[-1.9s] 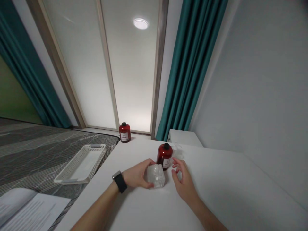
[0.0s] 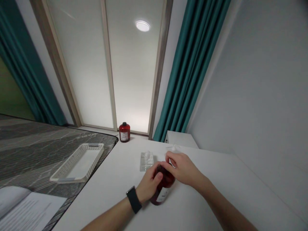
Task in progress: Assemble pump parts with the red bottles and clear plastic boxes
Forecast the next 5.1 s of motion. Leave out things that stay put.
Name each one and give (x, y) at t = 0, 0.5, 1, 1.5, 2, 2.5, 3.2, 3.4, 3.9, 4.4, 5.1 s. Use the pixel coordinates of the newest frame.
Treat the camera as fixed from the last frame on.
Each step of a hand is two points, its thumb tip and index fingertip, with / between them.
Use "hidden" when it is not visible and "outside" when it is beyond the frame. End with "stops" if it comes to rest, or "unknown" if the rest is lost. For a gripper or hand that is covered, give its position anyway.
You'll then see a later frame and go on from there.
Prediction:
red bottle with white label: (162, 186) (163, 178) (162, 175) (163, 176) (164, 174) (164, 175) (166, 178) (166, 177) (166, 175) (168, 174) (175, 169)
black bottle cap: (170, 166) (172, 172) (171, 171) (172, 171) (170, 170) (171, 170) (183, 164) (184, 168) stops
right hand: (162, 162)/(166, 165) (167, 173)/(167, 174) (173, 175)/(167, 172) (175, 177)/(170, 170) (174, 174)/(166, 165) (175, 176)/(166, 164) (183, 165)/(181, 162) (185, 168)/(183, 167) (188, 170)/(186, 163) (168, 182)/(175, 160) (174, 174)/(183, 157)

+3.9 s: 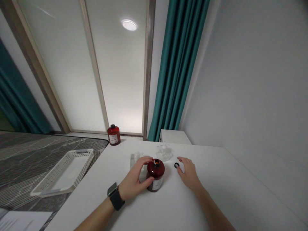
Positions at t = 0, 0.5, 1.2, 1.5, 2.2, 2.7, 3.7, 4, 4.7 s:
red bottle with white label: (155, 175) (157, 173) (166, 167) (165, 167) (161, 166) stops
clear square plastic bottle: (136, 160) (136, 160) (137, 163) (137, 165) (137, 179) stops
white pump head with tube: (137, 155) (137, 155) (137, 156) (139, 158) (137, 171) stops
left hand: (151, 178)/(153, 161) (150, 175)/(153, 161) (134, 166)/(133, 152) (135, 169)/(134, 159) (134, 184)/(136, 167) (137, 175)/(142, 165) (133, 173)/(135, 154) (130, 167)/(132, 153) (131, 172)/(135, 158)
right hand: (179, 167)/(177, 161) (159, 182)/(165, 158) (165, 172)/(173, 155) (171, 169)/(176, 155) (147, 177)/(141, 166) (141, 185)/(145, 163) stops

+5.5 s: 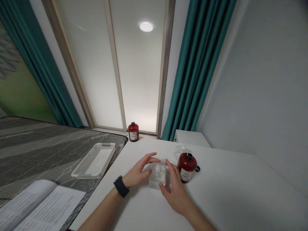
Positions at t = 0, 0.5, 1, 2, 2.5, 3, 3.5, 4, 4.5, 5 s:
white pump head with tube: (159, 168) (158, 169) (164, 167) (169, 171) (175, 173) (176, 177) (172, 186) (172, 186) (173, 184) (172, 184)
left hand: (155, 170)/(157, 154) (153, 164)/(154, 155) (152, 185)/(157, 162) (154, 188)/(157, 168) (159, 196)/(155, 172) stops
right hand: (163, 183)/(166, 161) (160, 174)/(156, 164) (164, 167)/(161, 160) (168, 172)/(167, 166) (172, 172)/(172, 167) (174, 177)/(175, 173) (168, 183)/(169, 180) (167, 183)/(168, 181) (170, 180)/(169, 177) (169, 181)/(168, 177)

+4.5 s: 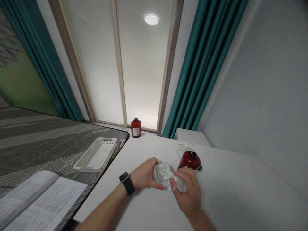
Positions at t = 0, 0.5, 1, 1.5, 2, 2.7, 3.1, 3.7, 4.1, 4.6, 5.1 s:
white pump head with tube: (178, 181) (177, 181) (176, 178) (181, 182) (180, 176) (223, 178) (223, 169) (212, 171) (212, 169) (209, 170) (209, 170)
left hand: (163, 192)/(159, 169) (163, 191)/(159, 169) (163, 191)/(158, 169) (163, 190)/(159, 169) (162, 190)/(158, 169) (159, 183)/(158, 169) (159, 182)/(159, 169) (159, 181)/(159, 169) (159, 182)/(159, 169) (159, 182)/(159, 169) (160, 185)/(159, 169)
right hand: (174, 177)/(173, 175) (173, 178)/(172, 175) (173, 175)/(173, 171) (176, 177)/(175, 175) (176, 173)/(175, 171) (223, 178)/(219, 174) (223, 167)/(221, 166) (209, 170)/(209, 167) (209, 170)/(209, 162) (217, 169)/(214, 164) (194, 186)/(187, 177)

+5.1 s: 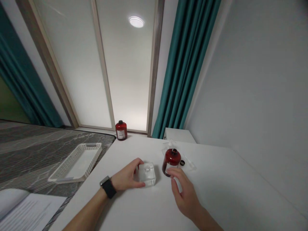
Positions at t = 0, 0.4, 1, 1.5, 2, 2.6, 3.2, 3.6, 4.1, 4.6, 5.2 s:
red bottle with white label: (171, 162) (171, 162) (171, 162) (172, 162) (166, 163) (157, 164) (157, 165) (156, 165) (153, 167) (154, 170) (155, 171)
clear square plastic bottle: (147, 175) (148, 177) (156, 184) (174, 189) (176, 190) (175, 188) (173, 187) (170, 183) (175, 182) (175, 178) (175, 175)
left hand: (143, 185)/(143, 170) (143, 189)/(145, 170) (147, 171)/(149, 165) (168, 161)/(169, 146) (169, 165)/(170, 150) (160, 171)/(154, 150) (162, 172)/(156, 152) (163, 176)/(156, 153) (157, 179)/(157, 154) (156, 181)/(160, 158) (157, 182)/(159, 158)
right hand: (174, 181)/(167, 173) (152, 191)/(152, 164) (160, 196)/(159, 170) (179, 201)/(176, 176) (182, 203)/(180, 177) (181, 199)/(179, 175) (175, 202)/(176, 177) (168, 195)/(171, 173) (172, 194)/(174, 171) (174, 187)/(175, 162) (173, 185)/(174, 161)

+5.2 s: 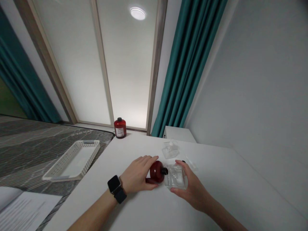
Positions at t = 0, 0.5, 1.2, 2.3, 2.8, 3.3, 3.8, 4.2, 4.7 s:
clear square plastic bottle: (176, 177) (176, 175) (177, 173) (178, 171) stops
right hand: (174, 188)/(175, 162) (174, 186)/(174, 156) (174, 185)/(172, 153) (176, 184)/(171, 150) (176, 182)/(170, 148) stops

